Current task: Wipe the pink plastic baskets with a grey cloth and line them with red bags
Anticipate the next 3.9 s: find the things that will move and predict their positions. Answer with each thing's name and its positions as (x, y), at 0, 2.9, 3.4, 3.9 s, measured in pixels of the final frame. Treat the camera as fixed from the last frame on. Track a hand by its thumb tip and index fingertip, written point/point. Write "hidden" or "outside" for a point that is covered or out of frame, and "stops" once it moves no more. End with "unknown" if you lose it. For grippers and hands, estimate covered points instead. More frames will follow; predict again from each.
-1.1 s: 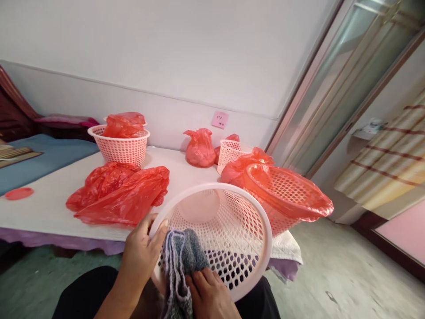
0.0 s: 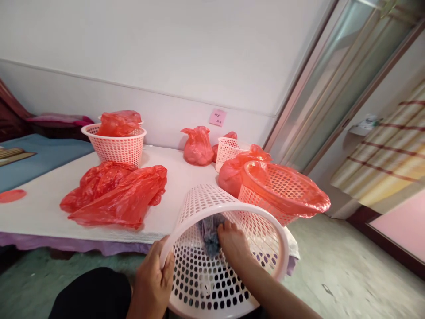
empty pink plastic basket: (219, 246) (195, 222) stops
grey cloth: (211, 233) (265, 261) (218, 229) (205, 254)
left hand: (171, 251)/(174, 241) (197, 241)/(191, 233) unknown
right hand: (227, 235)/(222, 232) (262, 261)/(250, 254) (225, 252)/(220, 224) (205, 271)/(202, 255)

